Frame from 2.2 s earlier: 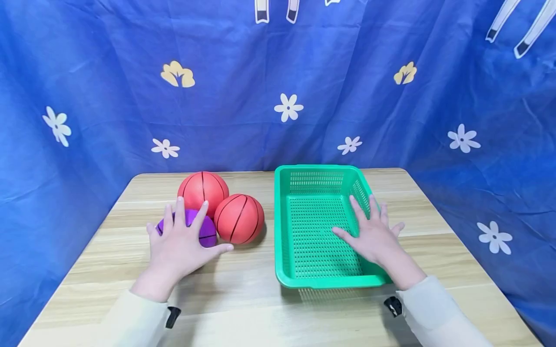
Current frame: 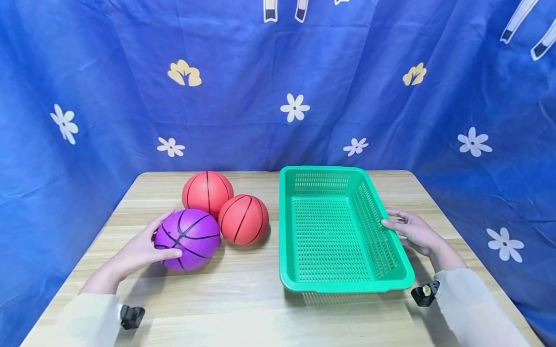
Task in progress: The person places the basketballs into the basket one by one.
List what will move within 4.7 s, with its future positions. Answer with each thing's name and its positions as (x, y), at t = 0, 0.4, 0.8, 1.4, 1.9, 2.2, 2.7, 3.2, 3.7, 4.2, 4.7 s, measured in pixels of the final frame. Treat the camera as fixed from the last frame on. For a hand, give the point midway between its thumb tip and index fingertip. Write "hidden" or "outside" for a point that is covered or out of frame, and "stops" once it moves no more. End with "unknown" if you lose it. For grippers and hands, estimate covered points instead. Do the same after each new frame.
purple basketball: (188, 239) (186, 239) (184, 240) (175, 213) (211, 185) (242, 178) (290, 170) (331, 171) (342, 181) (342, 188) (343, 196)
left hand: (160, 230) (159, 230) (155, 229) (145, 202) (182, 171) (215, 164) (268, 156) (310, 157) (322, 168) (323, 177) (323, 183)

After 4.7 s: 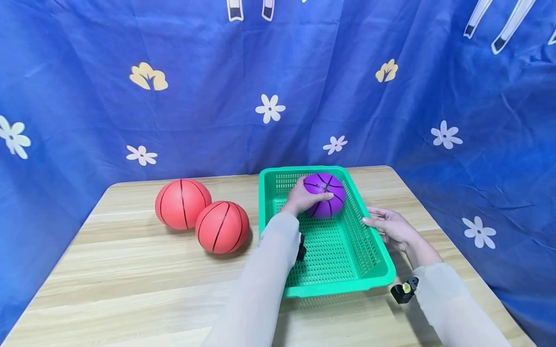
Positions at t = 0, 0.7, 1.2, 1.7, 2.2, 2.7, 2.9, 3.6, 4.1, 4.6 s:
red basketball: (183, 204) (183, 204) (183, 204) (183, 204) (183, 204) (183, 204) (183, 204) (179, 205) (168, 193) (172, 168)
left hand: (303, 184) (300, 177) (287, 153) (264, 153) (212, 153) (169, 166) (161, 175) (160, 193) (148, 181) (154, 155)

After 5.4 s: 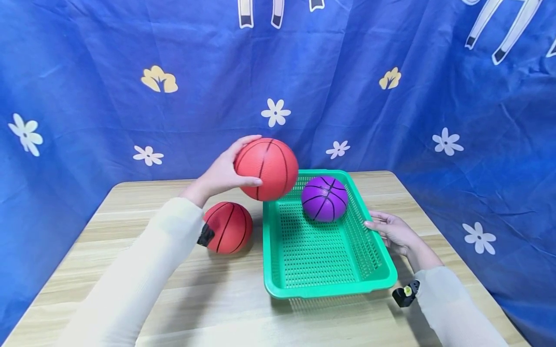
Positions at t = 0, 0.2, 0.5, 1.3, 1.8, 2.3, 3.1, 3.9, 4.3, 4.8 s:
red basketball: (267, 170) (285, 173) (313, 181) (348, 230) (348, 246) (346, 254) (343, 253) (335, 252) stops
left hand: (246, 158) (266, 160) (296, 167) (341, 220) (341, 236) (340, 244) (340, 236) (331, 207) (295, 192) (238, 183)

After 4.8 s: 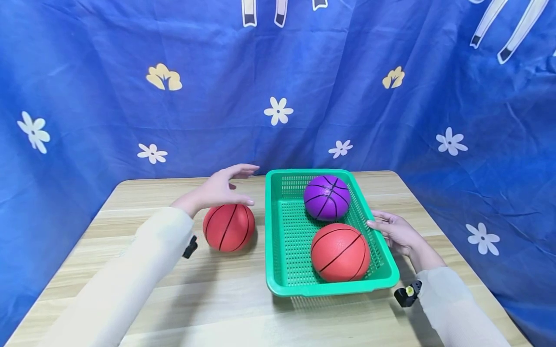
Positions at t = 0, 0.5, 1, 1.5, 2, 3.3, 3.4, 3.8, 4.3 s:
red basketball: (229, 227) (229, 227) (230, 223) (227, 216) (251, 185) (302, 210) (300, 211) (300, 215) (300, 218)
left hand: (241, 184) (216, 204) (210, 217) (208, 207) (230, 177) (286, 205) (285, 206) (280, 211) (276, 209)

